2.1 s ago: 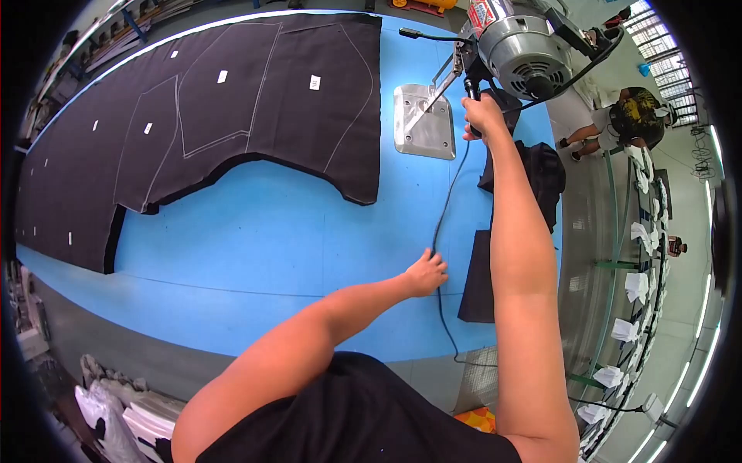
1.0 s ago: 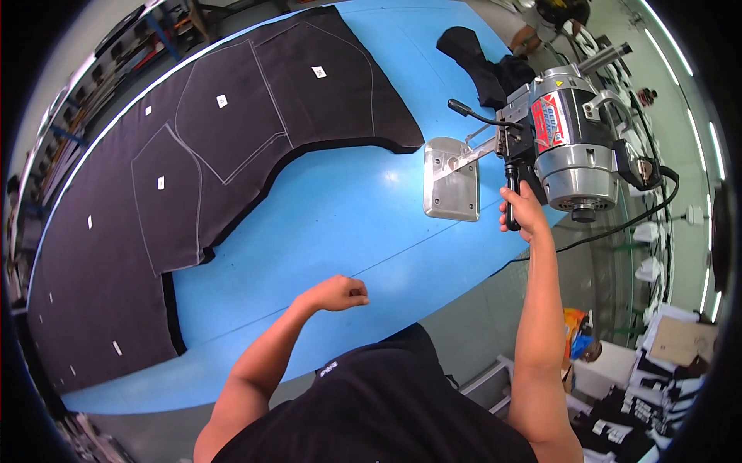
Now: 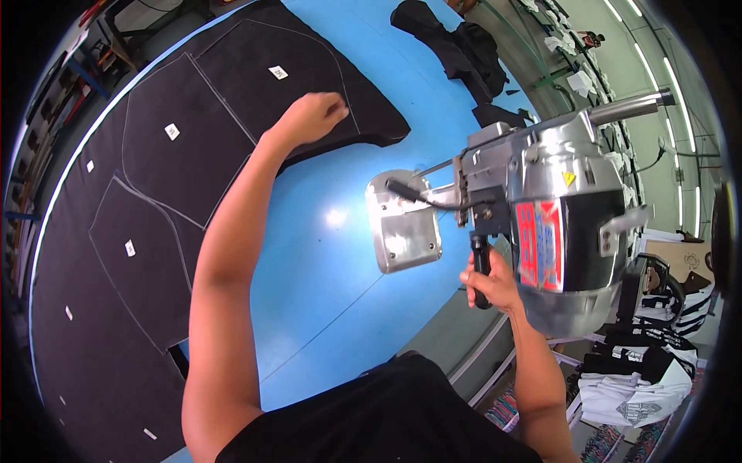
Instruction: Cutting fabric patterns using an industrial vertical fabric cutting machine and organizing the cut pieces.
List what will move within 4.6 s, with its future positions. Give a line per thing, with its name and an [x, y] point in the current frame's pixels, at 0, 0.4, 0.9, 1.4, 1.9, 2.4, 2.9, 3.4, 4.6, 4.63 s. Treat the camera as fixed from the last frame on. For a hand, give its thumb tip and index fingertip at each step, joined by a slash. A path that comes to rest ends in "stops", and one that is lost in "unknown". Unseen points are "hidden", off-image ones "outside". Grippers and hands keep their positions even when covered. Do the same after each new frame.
silver vertical fabric cutting machine: [533, 214] [535, 204] [541, 203] [541, 183] [526, 140] [511, 150] [505, 134] [497, 129] [490, 111] [490, 110]
left hand: [345, 112]/[339, 110] [401, 98]/[382, 92] [401, 111]/[382, 102] [409, 103]/[389, 96] [378, 83]/[379, 74] [339, 158]/[351, 134] [335, 158]/[347, 133] [331, 154]/[343, 129] [334, 163]/[345, 128] [334, 162]/[345, 127]
right hand: [464, 272]/[474, 259] [467, 267]/[479, 252] [459, 258]/[476, 267] [450, 235]/[466, 240] [450, 201]/[465, 200] [424, 208]/[442, 204] [408, 188]/[426, 186] [408, 175]/[428, 178] [405, 156]/[423, 162] [405, 157]/[422, 162]

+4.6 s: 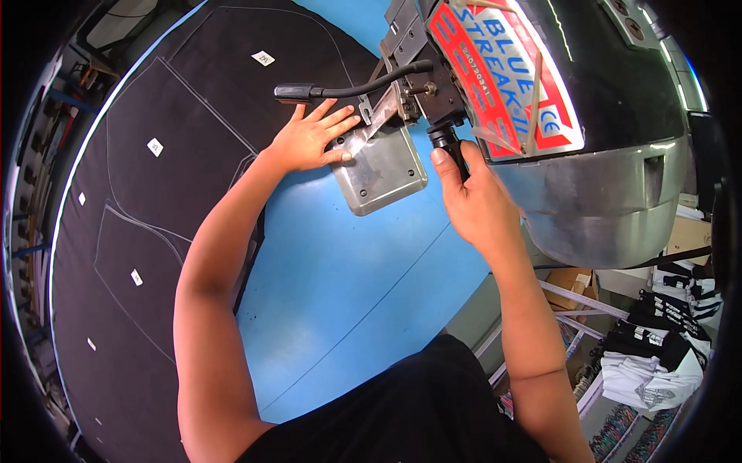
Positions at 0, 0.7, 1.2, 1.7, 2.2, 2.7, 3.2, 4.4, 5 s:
silver vertical fabric cutting machine: [522, 93] [523, 81] [517, 73] [514, 60] [503, 52] [490, 42] [481, 29] [458, 1] outside
left hand: [350, 156]/[356, 116] [351, 159]/[355, 115] [344, 141]/[344, 99] unknown
right hand: [432, 154]/[449, 153] [427, 137]/[445, 132] [423, 133]/[443, 130] [418, 115]/[440, 120] [413, 104]/[433, 112] [407, 92]/[432, 103] [404, 86]/[429, 101] [388, 58]/[416, 80] [382, 49]/[409, 70]

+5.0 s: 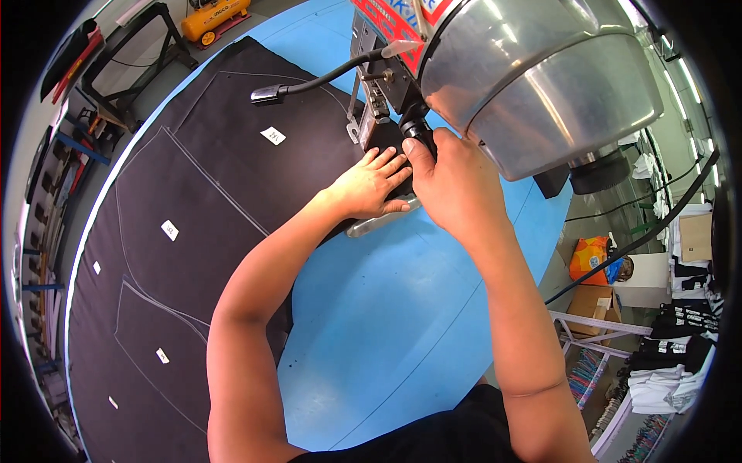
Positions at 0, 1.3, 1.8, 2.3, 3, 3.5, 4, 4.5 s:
silver vertical fabric cutting machine: [470, 64] [442, 50] [428, 37] [421, 27] [419, 16] [418, 10] [422, 1] outside
left hand: [405, 209]/[408, 168] [407, 212]/[411, 169] [406, 212]/[409, 171] [416, 170]/[413, 146] [409, 152]/[407, 130] [407, 157]/[406, 132] [350, 133]/[334, 115] [337, 118]/[309, 89]
right hand: [406, 142]/[433, 160] [389, 117]/[420, 135] [384, 102]/[414, 117] [381, 98]/[411, 112] [375, 87]/[409, 101] [374, 84]/[407, 96] [380, 85]/[409, 96] [376, 81]/[404, 93]

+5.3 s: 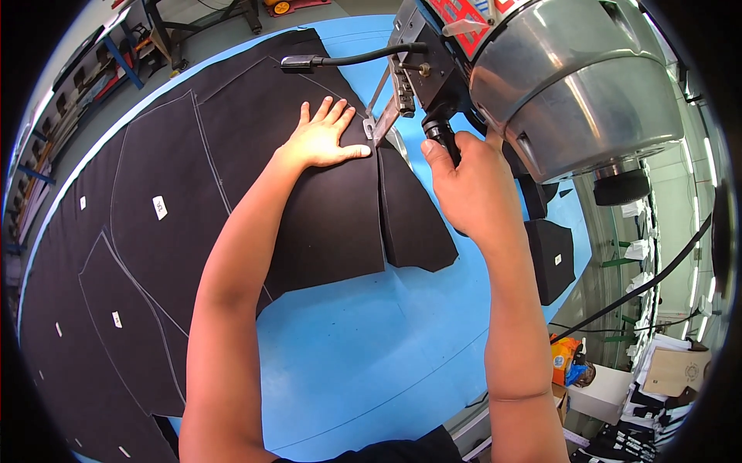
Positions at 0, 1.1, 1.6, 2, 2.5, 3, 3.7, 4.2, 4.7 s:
silver vertical fabric cutting machine: [508, 69] [505, 63] [503, 59] [500, 53] [498, 51] [495, 50] [491, 47] [489, 43] [486, 39]
left hand: [369, 154]/[348, 108] [362, 162]/[351, 131] unknown
right hand: [430, 142]/[452, 160] [431, 135]/[454, 150] [430, 129]/[458, 144] [429, 126]/[459, 142] [430, 122]/[462, 138] [429, 119]/[458, 132] [427, 111]/[455, 122] [426, 109]/[454, 123] [422, 107]/[452, 120]

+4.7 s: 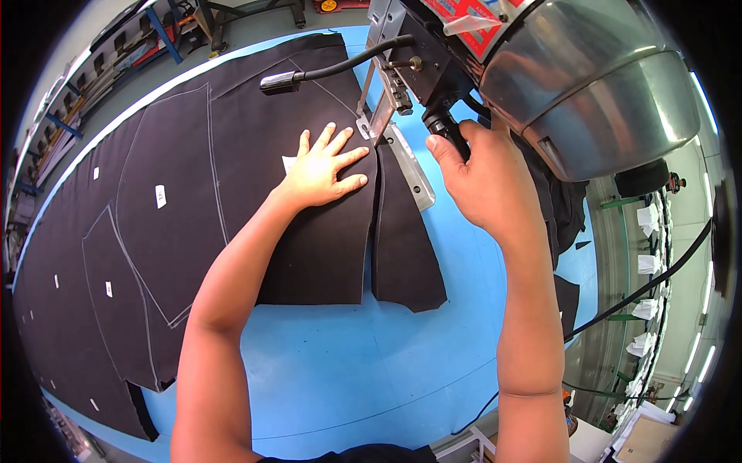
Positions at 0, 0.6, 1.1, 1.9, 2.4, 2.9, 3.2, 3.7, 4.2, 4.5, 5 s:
silver vertical fabric cutting machine: [515, 64] [510, 58] [507, 52] [500, 44] [496, 38] [493, 33] [492, 29] [487, 21] [481, 16] [473, 11] [467, 7]
right hand: [431, 137]/[466, 154] [430, 131]/[465, 149] [428, 127]/[463, 143] [429, 119]/[454, 127] [429, 117]/[453, 124] [427, 112]/[450, 117] [424, 107]/[450, 112] [422, 100]/[446, 107] [418, 94]/[441, 96] [413, 89]/[436, 90] [407, 84]/[430, 83]

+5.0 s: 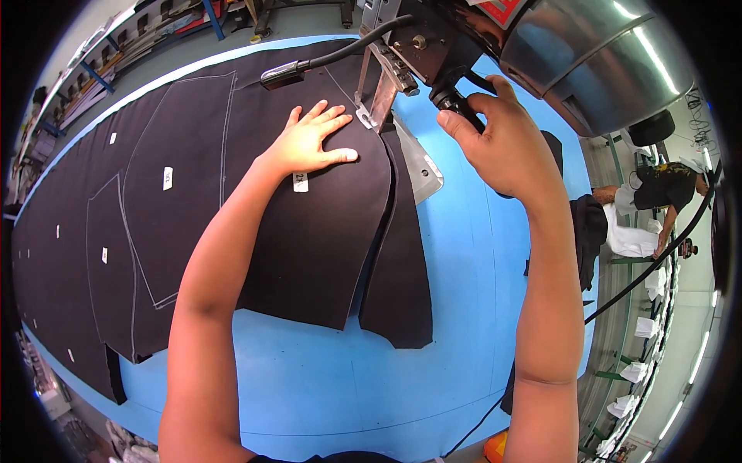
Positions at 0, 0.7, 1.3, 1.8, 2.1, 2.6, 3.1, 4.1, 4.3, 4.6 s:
silver vertical fabric cutting machine: [519, 41] [505, 31] [491, 25] [489, 19] [482, 16] [469, 11] [456, 8] [442, 1] [440, 1] outside
right hand: [442, 116]/[467, 117] [433, 104]/[462, 106] [429, 94]/[458, 100] [423, 91]/[453, 100] [418, 86]/[450, 96] [413, 81]/[447, 90] [408, 73]/[440, 83] [398, 62]/[431, 71] [399, 62]/[429, 68] [395, 57]/[427, 68]

